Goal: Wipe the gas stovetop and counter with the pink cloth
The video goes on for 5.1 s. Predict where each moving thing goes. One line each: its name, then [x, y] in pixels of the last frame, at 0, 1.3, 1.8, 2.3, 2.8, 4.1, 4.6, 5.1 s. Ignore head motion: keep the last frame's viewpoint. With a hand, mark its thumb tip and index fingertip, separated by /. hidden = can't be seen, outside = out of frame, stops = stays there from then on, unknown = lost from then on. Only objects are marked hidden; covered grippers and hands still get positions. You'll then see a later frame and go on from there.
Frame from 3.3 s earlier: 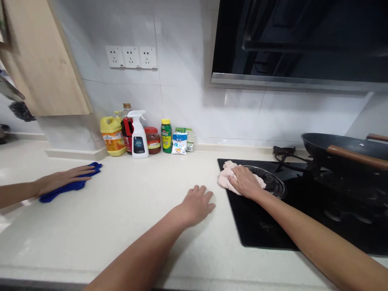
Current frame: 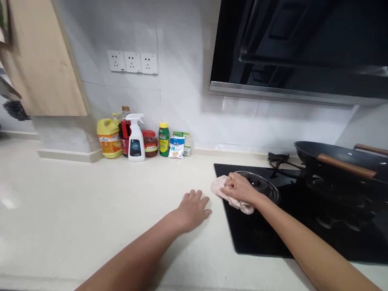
pink cloth: [230, 194] [267, 209] [272, 204] [239, 220] [270, 208] [280, 198] [263, 220] [283, 211]
left hand: [210, 209]/[207, 204] [209, 207]/[209, 200] [209, 207]/[209, 199] [211, 207]/[209, 202] [211, 208]/[209, 200] [210, 209]/[209, 201] [211, 207]/[208, 200] [202, 227]/[200, 211]
right hand: [222, 188]/[232, 191] [261, 205]/[265, 199] [266, 198]/[269, 195] [239, 224]/[240, 214] [267, 204]/[269, 200] [282, 191]/[281, 191] [256, 219]/[256, 210] [284, 202]/[285, 202]

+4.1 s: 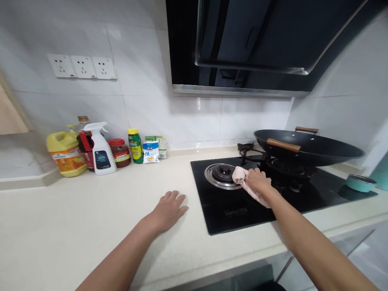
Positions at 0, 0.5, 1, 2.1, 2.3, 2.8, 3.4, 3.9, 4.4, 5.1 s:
pink cloth: [247, 183] [231, 204] [248, 192] [196, 237] [218, 232] [242, 194] [179, 234] [203, 221] [179, 193] [157, 237]
left hand: [186, 206]/[186, 199] [187, 204]/[186, 198] [178, 224]/[177, 210] [143, 239]/[147, 222] [143, 238]/[145, 221] [145, 236]/[143, 219] [146, 237]/[143, 220] [194, 222]/[187, 200] [172, 194]/[166, 184] [136, 249]/[137, 223]
right hand: [247, 176]/[247, 176] [225, 204]/[226, 197] [248, 184]/[250, 184] [189, 239]/[192, 225] [224, 223]/[225, 218] [248, 188]/[249, 186] [181, 216]/[180, 203] [237, 211]/[234, 203] stops

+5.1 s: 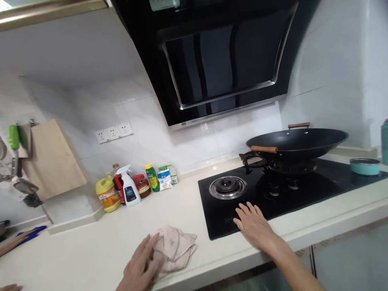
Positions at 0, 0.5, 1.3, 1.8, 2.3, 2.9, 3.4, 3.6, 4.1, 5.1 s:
pink cloth: [173, 248] [175, 217] [194, 207] [184, 261] [150, 254] [206, 269] [204, 271] [173, 284] outside [220, 273]
left hand: [157, 257]/[158, 237] [176, 220]/[170, 214] [197, 201]/[192, 205] [186, 241]/[176, 249] [146, 243]/[142, 234] [202, 255]/[197, 238] [200, 275]/[195, 250] [165, 280]/[163, 260] [113, 290]/[113, 275] [219, 282]/[210, 261]

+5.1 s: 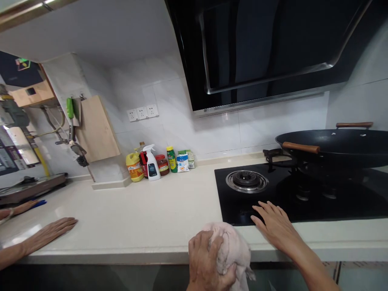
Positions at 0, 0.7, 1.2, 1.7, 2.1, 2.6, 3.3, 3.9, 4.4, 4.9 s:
pink cloth: [232, 254] [171, 249] [203, 254] [226, 254] [211, 253] [185, 251] [181, 241] [185, 225] stops
left hand: [230, 261]/[223, 241] [186, 252]/[184, 229] [195, 249]/[190, 235] [222, 256]/[216, 238] [204, 252]/[200, 235] [176, 239]/[175, 232] [178, 218]/[178, 218] [184, 215]/[180, 207] [184, 219]/[180, 209] [183, 222]/[179, 209]

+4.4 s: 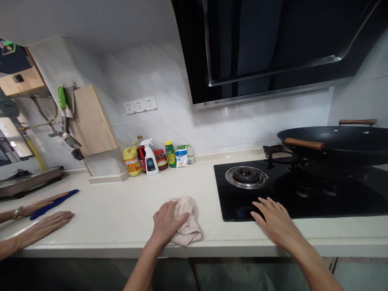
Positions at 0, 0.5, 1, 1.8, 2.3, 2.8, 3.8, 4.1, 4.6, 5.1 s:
pink cloth: [186, 220] [185, 222] [185, 223] [185, 222] [185, 222] [186, 222] [194, 202] [202, 190] [207, 198] [203, 232]
left hand: [183, 214]/[179, 204] [183, 217]/[178, 204] [183, 216]/[178, 204] [182, 215]/[179, 204] [181, 214]/[179, 204] [181, 214]/[179, 204] [193, 194]/[190, 188] [201, 184]/[196, 179] [206, 192]/[202, 185] [201, 222]/[200, 208]

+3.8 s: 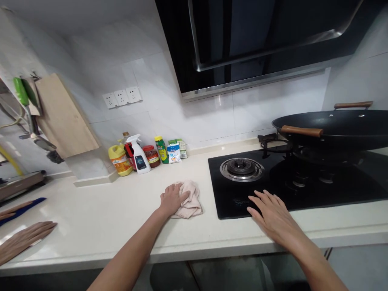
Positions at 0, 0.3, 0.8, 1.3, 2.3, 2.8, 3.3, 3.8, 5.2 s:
pink cloth: [188, 200] [196, 187] [202, 195] [197, 233] [206, 192] [206, 185] [204, 193] [195, 219] [195, 218]
left hand: [187, 192]/[183, 185] [194, 180]/[190, 176] [199, 189]/[195, 181] [194, 223]/[194, 207] [206, 184]/[205, 178] [205, 179]/[203, 173] [203, 186]/[199, 179] [191, 209]/[191, 198] [194, 207]/[193, 197]

